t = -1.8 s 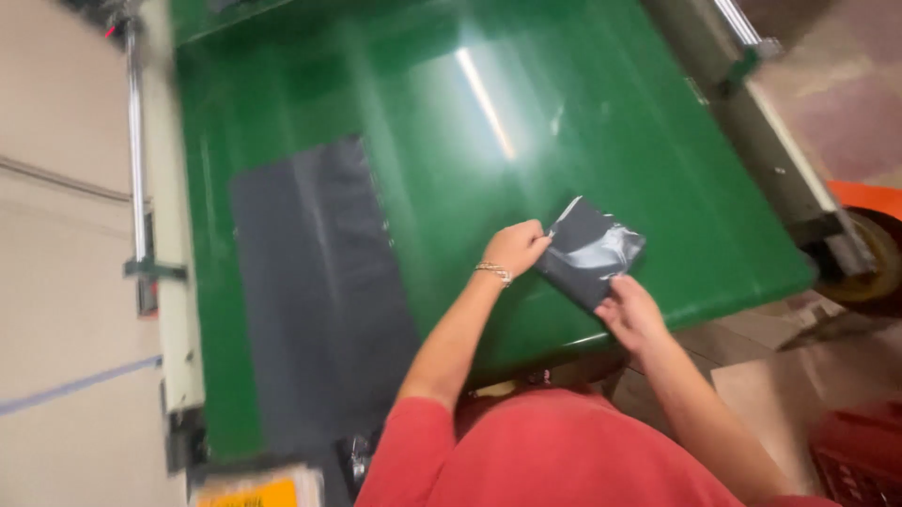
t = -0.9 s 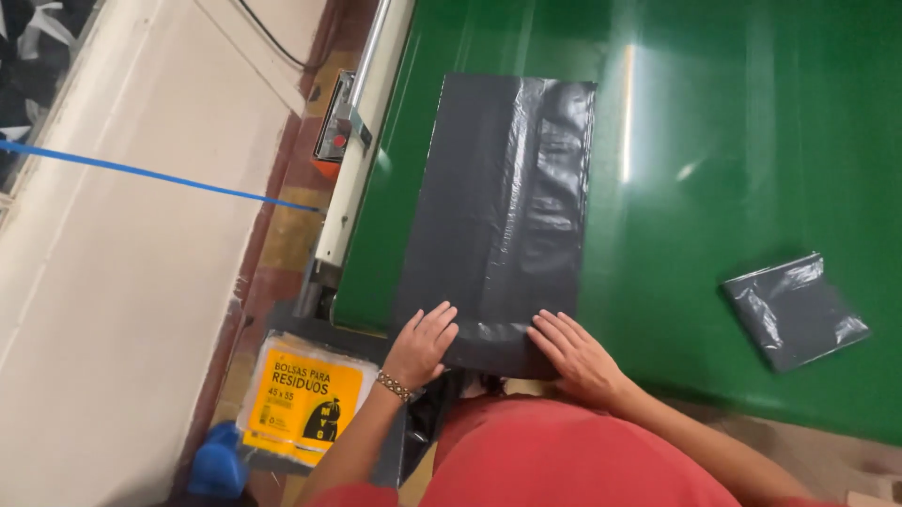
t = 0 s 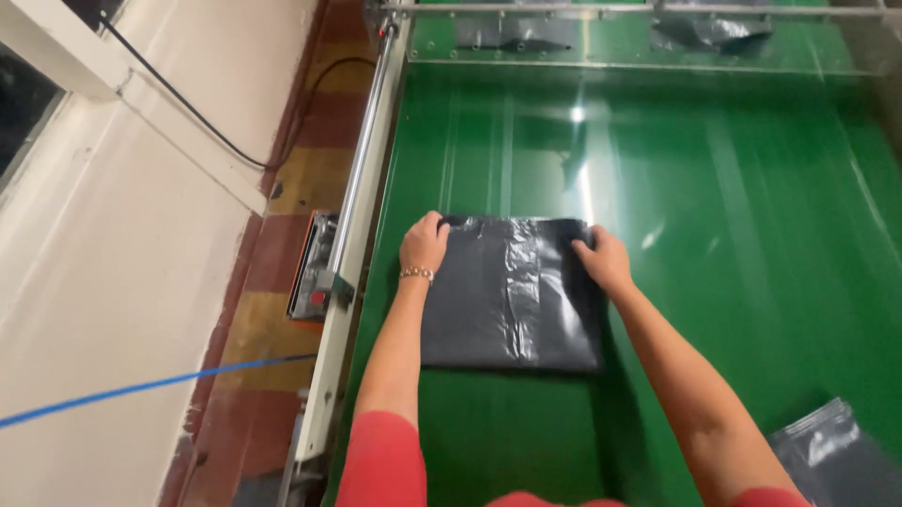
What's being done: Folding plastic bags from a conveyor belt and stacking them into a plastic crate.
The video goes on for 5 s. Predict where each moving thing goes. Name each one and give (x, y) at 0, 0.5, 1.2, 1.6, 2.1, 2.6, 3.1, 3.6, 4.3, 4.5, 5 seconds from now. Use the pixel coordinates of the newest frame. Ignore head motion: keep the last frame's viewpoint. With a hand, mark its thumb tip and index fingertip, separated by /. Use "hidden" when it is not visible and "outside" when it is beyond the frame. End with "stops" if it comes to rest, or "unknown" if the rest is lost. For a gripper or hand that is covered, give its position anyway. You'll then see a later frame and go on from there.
black plastic bag: (839, 458) (839, 458) (839, 458) (839, 458) (839, 458) (839, 458) (839, 458) (827, 452) outside outside outside
black plastic bag: (513, 293) (516, 295) (504, 317) (509, 310) (525, 360) (529, 332) (746, 429) (796, 437) outside outside hidden
left hand: (448, 223)/(442, 218) (485, 250)/(481, 250) (435, 320)/(415, 294) (456, 364)/(448, 367) (505, 346)/(512, 368) (520, 326)/(505, 315) (742, 423)/(721, 402) (820, 424)/(791, 404) outside outside outside
right hand: (574, 237)/(588, 234) (555, 243)/(569, 225) (572, 351)/(563, 342) (525, 384)/(509, 346) (537, 419)/(521, 406) (557, 353)/(549, 354) (824, 477)/(888, 479) (864, 475)/outside outside outside outside

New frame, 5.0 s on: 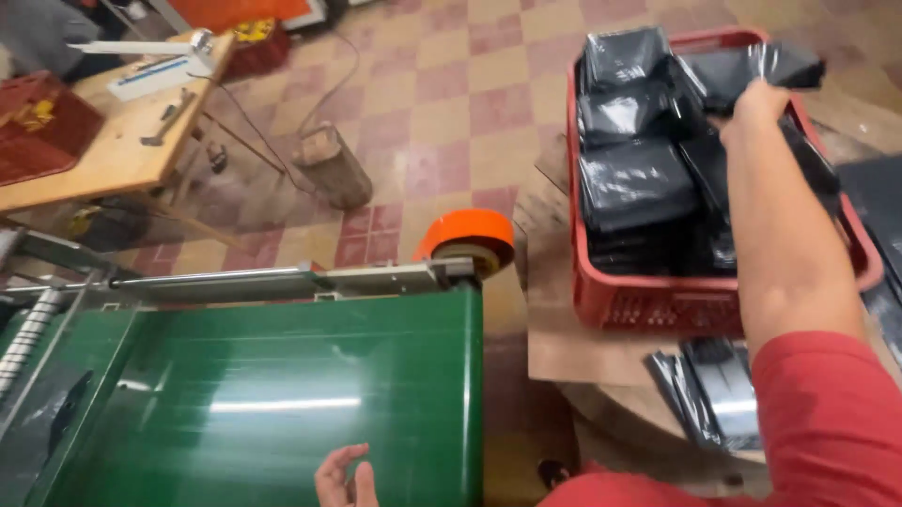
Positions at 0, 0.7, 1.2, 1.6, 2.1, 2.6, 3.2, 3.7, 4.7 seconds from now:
left hand: (364, 463)/(351, 452) outside/(278, 485) outside outside outside outside outside outside outside
right hand: (755, 83)/(760, 74) outside/(279, 452) outside outside outside outside outside outside outside

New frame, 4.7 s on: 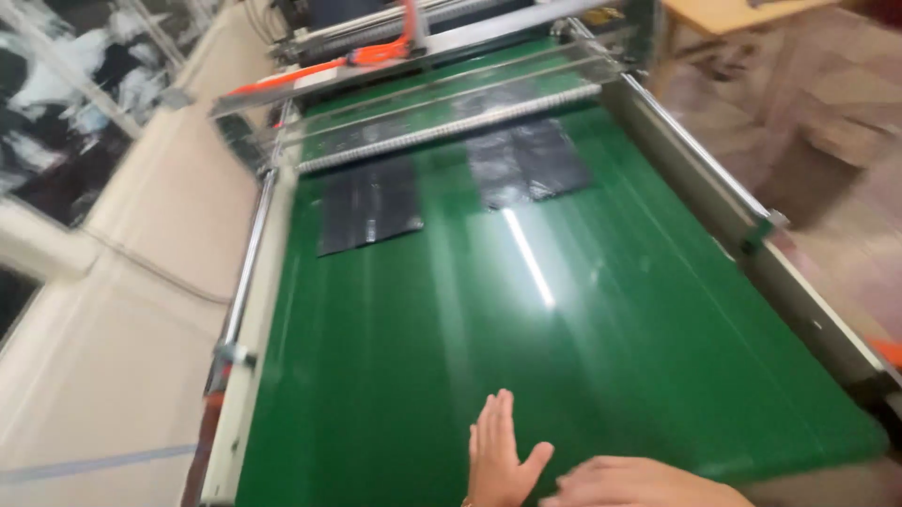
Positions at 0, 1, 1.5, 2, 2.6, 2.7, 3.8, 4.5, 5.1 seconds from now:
black plastic bag: (524, 155) (598, 331) (601, 335) (608, 336) (574, 336) (573, 335) (571, 367) (574, 374) (629, 383)
left hand: (548, 445)/(506, 395) outside/(594, 436) (608, 486)/(597, 448) (557, 457)/(549, 447) (505, 298)/(498, 294) (504, 297)/(498, 295) (500, 363)/(484, 353) (545, 432)/(526, 392) (588, 364)/(580, 367)
right hand: outside/(555, 494) (684, 393)/(727, 404) (712, 381)/(728, 349) (747, 424)/(715, 403) (613, 300)/(628, 288) (613, 295)/(629, 280) (649, 394)/(639, 383) (613, 362)/(621, 326) (651, 412)/(647, 409)

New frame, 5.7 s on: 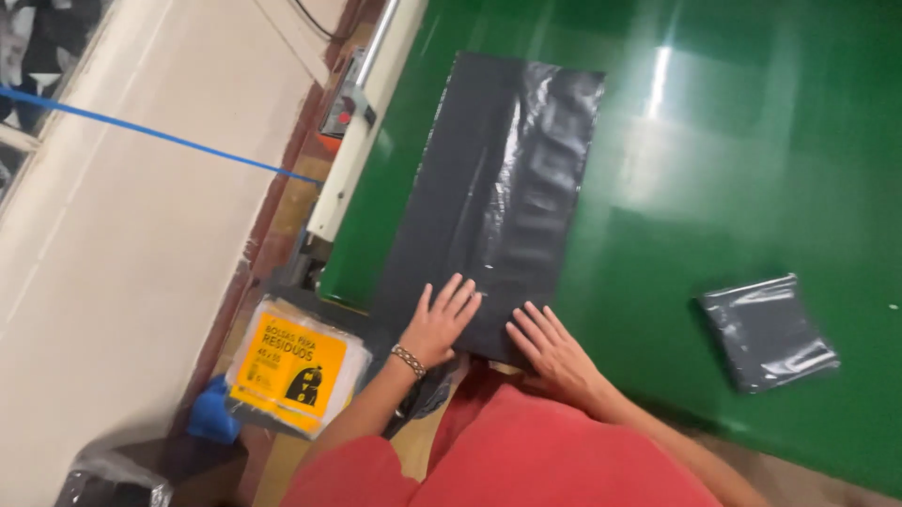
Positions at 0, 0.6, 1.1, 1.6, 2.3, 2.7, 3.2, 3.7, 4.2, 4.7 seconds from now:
black plastic bag: (768, 332) (768, 332) (768, 332) (768, 332) (768, 332) (768, 332) (768, 332) (768, 332) (768, 332) (748, 346)
black plastic bag: (496, 208) (488, 164) (517, 144) (519, 141) (495, 152) (496, 159) (502, 172) (518, 203) (624, 265) (789, 354)
left hand: (452, 355)/(481, 297) (399, 216)/(399, 206) (465, 88)/(457, 87) (512, 123)/(509, 117) (449, 139)/(430, 114) (485, 173)/(473, 128) (462, 223)/(462, 218) (494, 183)/(484, 185) (588, 243)/(577, 231) (755, 311)/(735, 296)
right hand: (523, 380)/(511, 323) (553, 248)/(555, 246) (593, 106)/(604, 110) (577, 111)/(595, 101) (540, 201)/(544, 187) (501, 175)/(532, 136) (469, 233)/(468, 200) (531, 231)/(526, 231) (634, 279)/(659, 279) (782, 366)/(842, 377)

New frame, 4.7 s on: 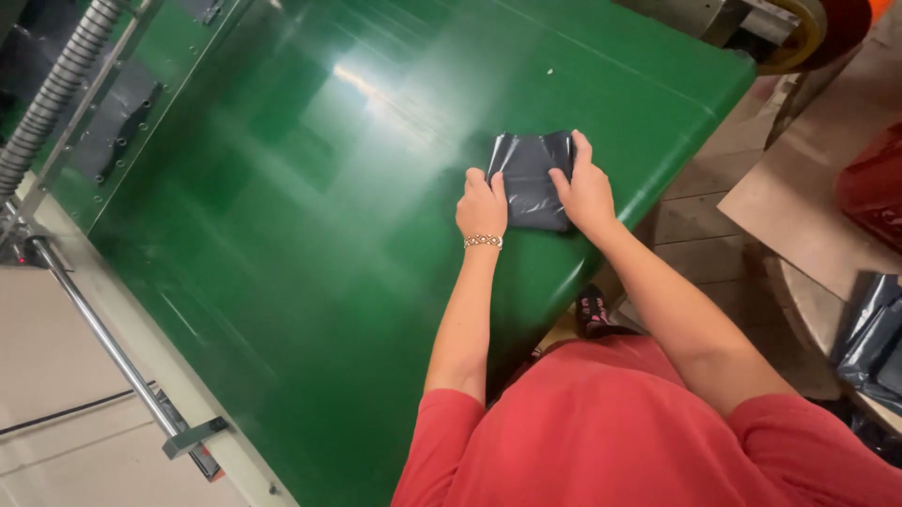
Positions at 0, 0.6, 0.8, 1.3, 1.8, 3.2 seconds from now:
black plastic bag: (536, 183) (532, 184) (536, 187) (683, 176) outside hidden
black plastic bag: (531, 179) (534, 182) (540, 185) (719, 172) outside hidden
left hand: (499, 174)/(484, 182) (516, 174)/(485, 169) (517, 171)/(499, 163) (691, 165)/(686, 134) (665, 189)/(665, 163) (507, 287)/(496, 273)
right hand: (552, 174)/(576, 135) (559, 174)/(583, 131) (550, 178)/(562, 112) (748, 148)/(752, 120) outside outside

